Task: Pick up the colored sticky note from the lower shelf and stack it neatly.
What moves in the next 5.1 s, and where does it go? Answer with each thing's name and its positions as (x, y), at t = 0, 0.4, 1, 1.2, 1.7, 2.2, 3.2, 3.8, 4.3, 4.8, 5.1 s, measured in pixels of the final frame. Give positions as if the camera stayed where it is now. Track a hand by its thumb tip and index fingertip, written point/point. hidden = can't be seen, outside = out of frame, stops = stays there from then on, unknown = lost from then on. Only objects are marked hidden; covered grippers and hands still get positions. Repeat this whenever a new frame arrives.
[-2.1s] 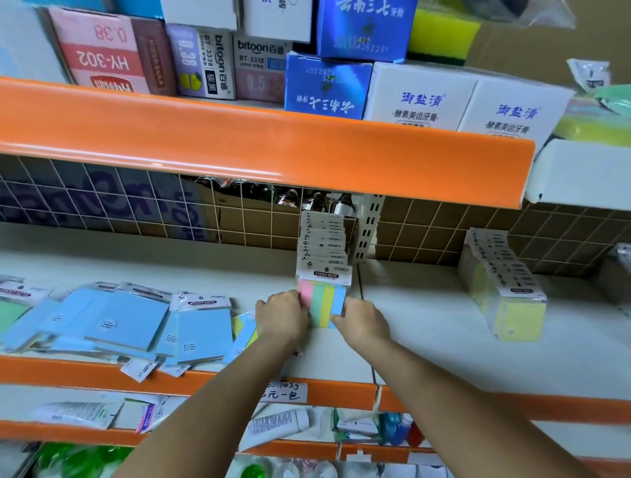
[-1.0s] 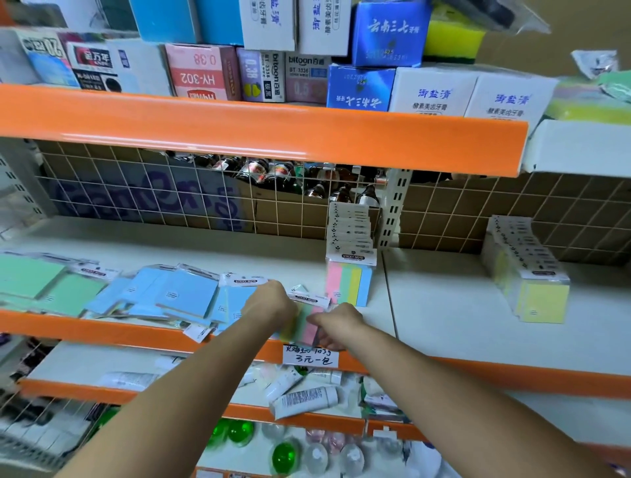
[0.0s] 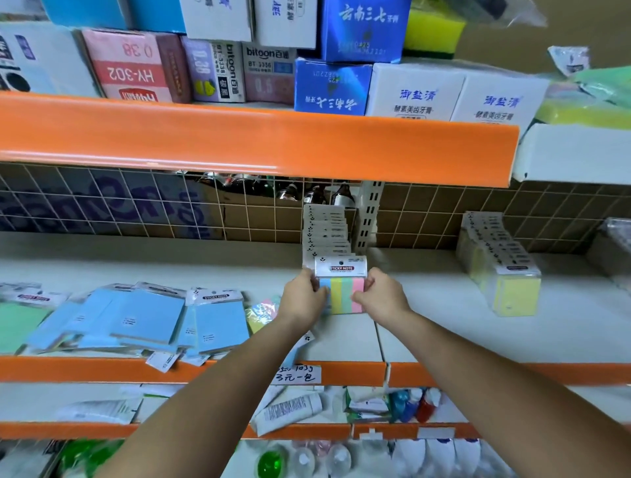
multicolored striped sticky note pack: (261, 315) (261, 315) (261, 315) (261, 315) (278, 319) (286, 322) (333, 300) (329, 295) stops
multicolored striped sticky note pack: hidden hidden hidden hidden (283, 349) (283, 349) (283, 349) (283, 349) (283, 349) (271, 337) (282, 329)
left hand: (322, 285)/(318, 288) (305, 292)/(309, 288) (305, 301)/(307, 293) (308, 297)/(306, 297) (258, 297)/(271, 293) (279, 307)/(288, 283) (312, 311)/(313, 312) (311, 293)/(301, 296) (303, 285)/(293, 298) (247, 292)/(251, 297) (243, 292)/(246, 297)
right hand: (355, 294)/(366, 290) (342, 301)/(354, 291) (333, 316)/(347, 303) (334, 315)/(349, 303) (310, 324)/(332, 336) (297, 314)/(305, 312) (346, 320)/(351, 322) (345, 312)/(351, 308) (346, 310)/(357, 315) (282, 342)/(298, 344) (299, 333)/(305, 330)

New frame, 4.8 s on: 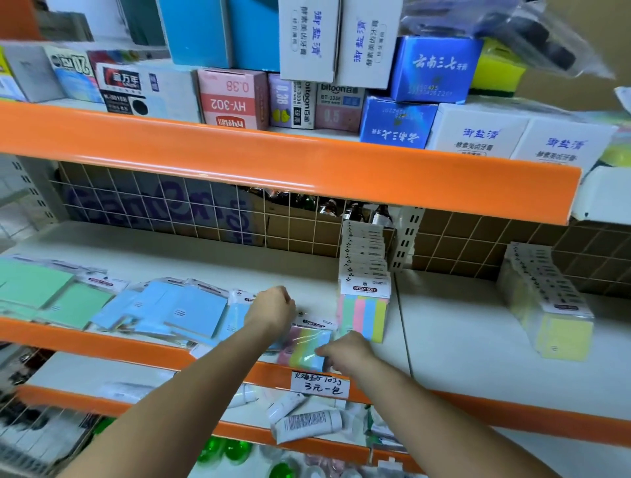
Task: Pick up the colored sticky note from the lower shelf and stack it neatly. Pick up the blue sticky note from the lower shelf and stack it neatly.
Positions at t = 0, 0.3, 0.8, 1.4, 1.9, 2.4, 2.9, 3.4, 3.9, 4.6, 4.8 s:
multicolored striped sticky note pack: (306, 345) (318, 338) (358, 321) (365, 321) (363, 317) stops
blue sticky note pack: (242, 313) (242, 313) (242, 313) (242, 313) (242, 313) (242, 313) (242, 313) (242, 313) (237, 320) (207, 275) (211, 270)
left hand: (285, 299)/(287, 304) (281, 299)/(283, 304) (337, 333)/(335, 323) (346, 331)/(334, 315) (340, 330)/(335, 331) (334, 334)/(338, 334) (328, 346)/(335, 337) (239, 294)/(247, 282) (188, 317)/(203, 293) (205, 279)/(206, 274) (199, 269)/(208, 261)
right hand: (313, 352)/(328, 356) (331, 345)/(337, 343) (371, 331)/(372, 325) (377, 337)/(387, 330) (373, 337)/(382, 333) (373, 348)/(381, 335) (377, 352)/(382, 341) (288, 329)/(301, 345) (227, 330)/(276, 315) (205, 294)/(249, 269) (230, 278)/(251, 267)

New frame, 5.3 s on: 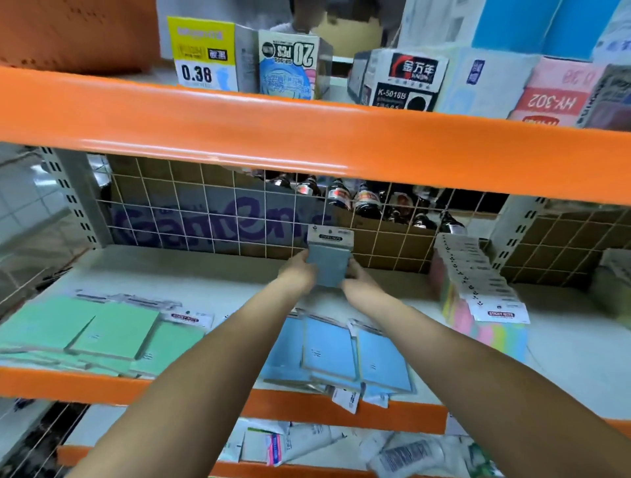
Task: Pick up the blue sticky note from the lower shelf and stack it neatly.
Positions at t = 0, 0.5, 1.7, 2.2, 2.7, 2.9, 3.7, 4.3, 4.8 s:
blue sticky note pack: (328, 259) (319, 253) (318, 250) (318, 250) (318, 250) (318, 250) hidden hidden hidden
blue sticky note pack: (329, 348) (329, 348) (329, 348) (330, 350) (329, 348) (331, 321) (319, 258) (318, 253) (315, 250)
left hand: (316, 265)/(319, 254) (314, 267)/(313, 274) (310, 276)/(315, 279) (308, 304)/(300, 313) (327, 324)/(306, 331) (325, 305)/(309, 311) (309, 273)/(302, 272) (309, 268)/(308, 270) (305, 264)/(304, 261)
right hand: (337, 281)/(345, 255) (324, 280)/(321, 281) (340, 283)/(342, 270) (342, 324)/(362, 337) (327, 336)/(349, 350) (330, 318)/(352, 325) (325, 282)/(326, 268) (330, 280)/(324, 281) (323, 280)/(333, 262)

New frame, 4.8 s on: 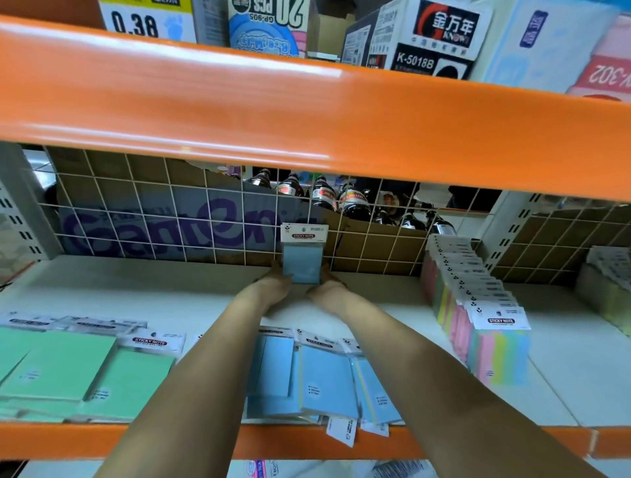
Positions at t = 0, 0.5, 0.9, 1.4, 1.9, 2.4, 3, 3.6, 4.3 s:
blue sticky note pack: (327, 378) (327, 378) (330, 386) (371, 376) (325, 304) (307, 272) (300, 264) (305, 265) (308, 271)
left hand: (289, 272)/(287, 267) (321, 302)/(310, 302) (370, 356)/(341, 347) (357, 342)/(351, 342) (325, 276)/(312, 263) (292, 285)/(289, 264) (289, 286)/(284, 276) (297, 296)/(292, 277) (311, 333)/(289, 337)
right hand: (309, 288)/(319, 268) (334, 312)/(347, 307) (357, 365)/(397, 361) (354, 347)/(377, 355) (335, 319)/(340, 317) (316, 286)/(319, 281) (308, 282)/(313, 266) (321, 291)/(321, 285) (325, 338)/(357, 348)

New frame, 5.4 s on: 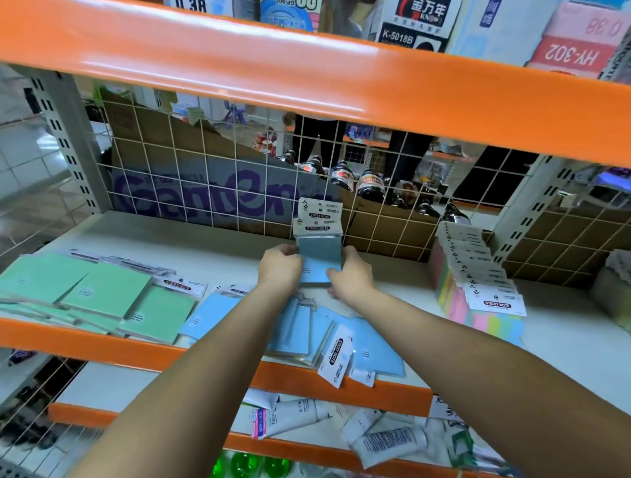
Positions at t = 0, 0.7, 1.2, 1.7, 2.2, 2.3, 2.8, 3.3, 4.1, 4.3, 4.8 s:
blue sticky note pack: (318, 254) (316, 246) (314, 242) (315, 240) (314, 240) (314, 240) (314, 240) (314, 240) hidden hidden hidden
blue sticky note pack: (377, 351) (377, 351) (377, 351) (377, 351) (377, 351) (377, 351) (379, 346) (373, 335) (324, 248) (318, 243) (315, 244)
left hand: (300, 261)/(305, 254) (297, 262)/(294, 267) (298, 255)/(294, 248) (297, 254)/(295, 254) (303, 268)/(305, 265) (302, 267)/(303, 267) (363, 309)/(342, 310) (351, 299)/(351, 302) (306, 244)/(309, 235) (299, 244)/(298, 226) (302, 260)/(302, 258)
right hand: (331, 269)/(334, 257) (330, 259)/(335, 250) (329, 255)/(334, 250) (329, 261)/(330, 258) (333, 267)/(331, 265) (335, 271)/(334, 272) (381, 317)/(396, 329) (379, 308)/(391, 320) (333, 253)/(339, 249) (327, 248)/(334, 245) (323, 268)/(331, 263)

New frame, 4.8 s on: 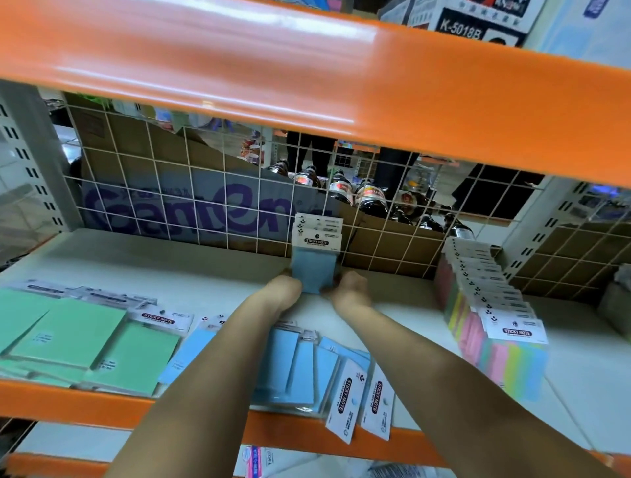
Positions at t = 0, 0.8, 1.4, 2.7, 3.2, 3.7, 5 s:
blue sticky note pack: (278, 360) (278, 360) (264, 384) (314, 273) (317, 269) (315, 271) (311, 272)
left hand: (300, 283)/(299, 280) (301, 284)/(292, 285) (257, 329)/(244, 336) (297, 290)/(299, 263) (299, 288)/(296, 251) (292, 293)/(295, 285) (267, 316)/(266, 305)
right hand: (322, 290)/(331, 284) (329, 298)/(332, 292) (279, 348)/(305, 358) (321, 291)/(334, 268) (321, 294)/(339, 275) (326, 292)/(335, 296) (307, 320)/(314, 331)

